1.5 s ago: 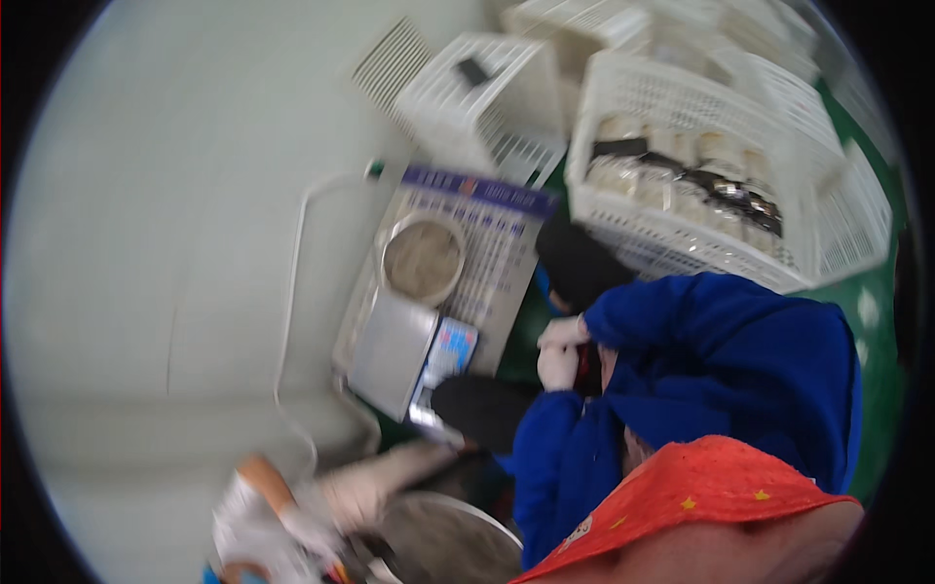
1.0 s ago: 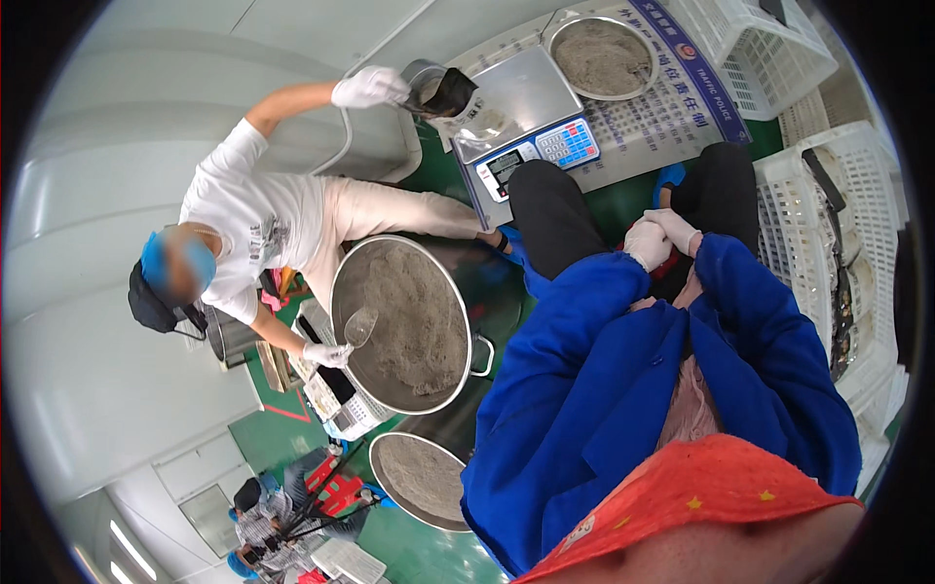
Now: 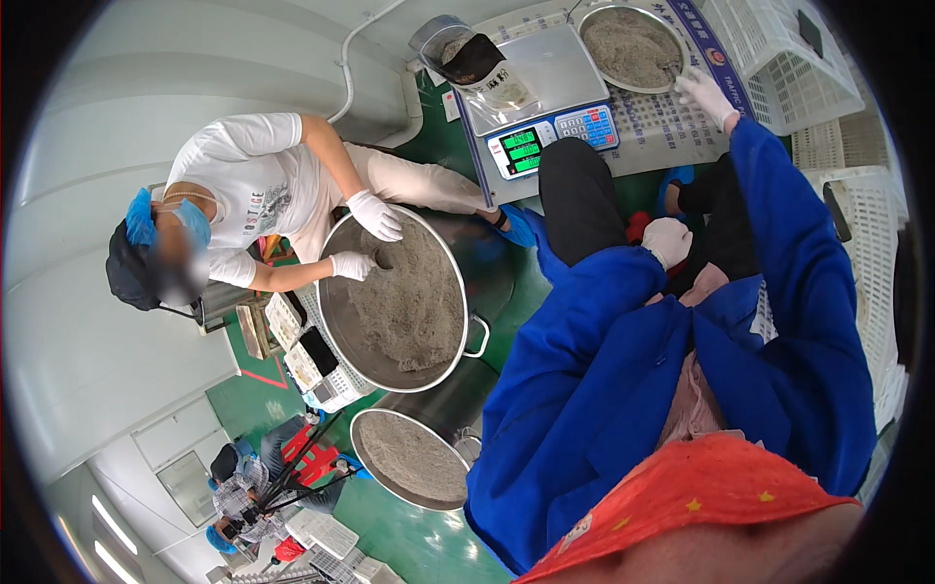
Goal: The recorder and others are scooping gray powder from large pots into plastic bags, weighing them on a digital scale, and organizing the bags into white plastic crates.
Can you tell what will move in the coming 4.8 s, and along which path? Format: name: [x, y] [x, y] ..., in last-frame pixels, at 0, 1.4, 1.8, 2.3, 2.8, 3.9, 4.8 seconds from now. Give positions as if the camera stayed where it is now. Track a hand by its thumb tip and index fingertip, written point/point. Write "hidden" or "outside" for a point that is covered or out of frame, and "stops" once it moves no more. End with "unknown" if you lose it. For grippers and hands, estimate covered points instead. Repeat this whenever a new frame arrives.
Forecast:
small metal scoop: [660, 64] [648, 56] [647, 61] [587, 6] [460, 27] outside [660, 67]
left hand: [691, 234]/[681, 239] [684, 232]/[676, 238] [683, 230]/[675, 236] [682, 227]/[675, 230] [690, 224]/[681, 227] [681, 226]/[673, 229] [474, 46]/[456, 61]
right hand: [679, 75]/[681, 68] [658, 40]/[655, 45] [684, 54]/[669, 54] outside outside outside [671, 182]/[668, 165]

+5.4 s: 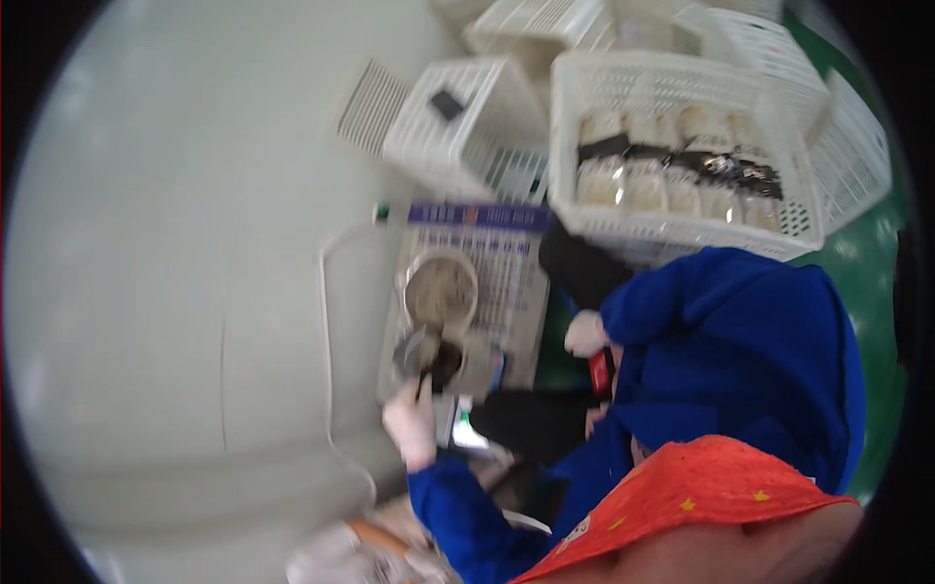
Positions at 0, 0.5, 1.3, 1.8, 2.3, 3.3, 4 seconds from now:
clear and black powder pouch: [446, 362] [506, 329] [505, 325] [500, 334] [503, 333] [511, 335] [514, 345]
left hand: [428, 378]/[422, 388] [498, 348]/[497, 342] [495, 350]/[497, 344] [493, 352]/[467, 334] [494, 363]/[487, 353] [498, 363]/[496, 359] [502, 363]/[492, 355]
right hand: [580, 350]/[580, 349] [568, 404]/[561, 416] [510, 295]/[504, 290] [511, 304]/[503, 299] [513, 297]/[488, 295] [515, 306]/[507, 309] [523, 327]/[527, 314]

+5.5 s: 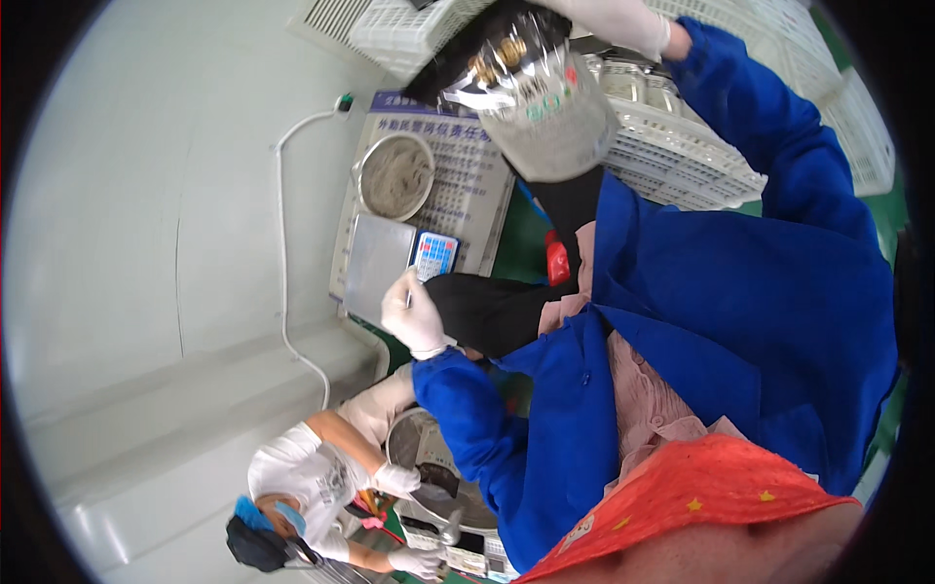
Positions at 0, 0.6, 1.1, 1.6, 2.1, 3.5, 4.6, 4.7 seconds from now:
clear and black powder pouch: [523, 91] [647, 38] [637, 35] [625, 38] stops
left hand: [411, 276]/[410, 273] [524, 248]/[527, 248] [540, 253]/[541, 254] [550, 247]/[548, 252] stops
right hand: outside [679, 72]/[672, 60] [634, 65]/[628, 43] [491, 104]/[469, 95] [545, 248]/[533, 248] stops

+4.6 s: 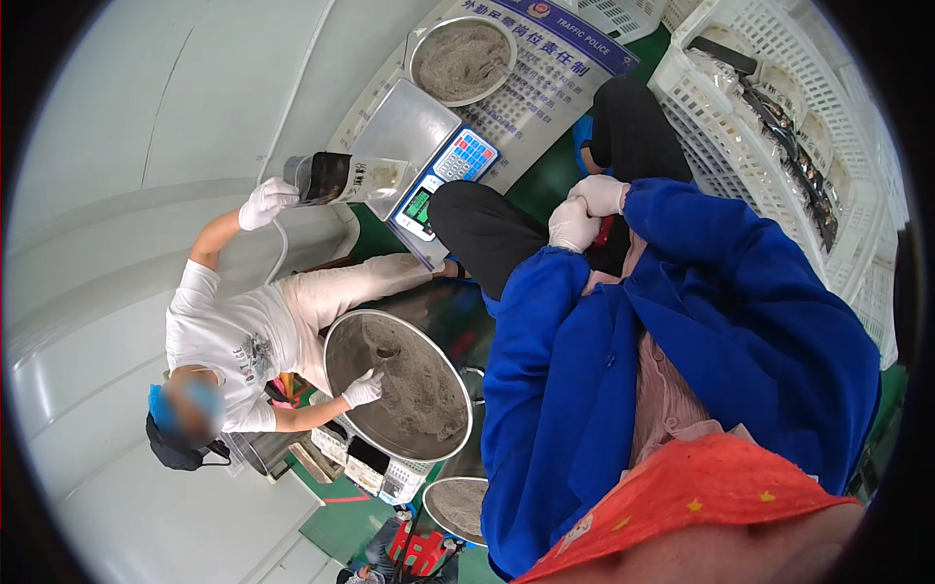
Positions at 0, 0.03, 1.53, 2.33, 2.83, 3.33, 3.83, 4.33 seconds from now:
small metal scoop: [488, 63] [488, 63] [488, 63] [480, 67] [483, 68] [477, 55] [349, 94] [305, 151]
left hand: [596, 213]/[587, 206] [596, 212]/[587, 207] [594, 201]/[587, 192] [597, 199]/[592, 199] [599, 198]/[594, 198] [596, 198]/[591, 197] stops
right hand: [582, 211]/[574, 204] [583, 211]/[574, 204] [569, 70]/[554, 39] [492, 57]/[481, 54] [491, 47]/[489, 54] [507, 24]/[495, 35] [369, 30]/[363, 50] [285, 107]/[297, 116]

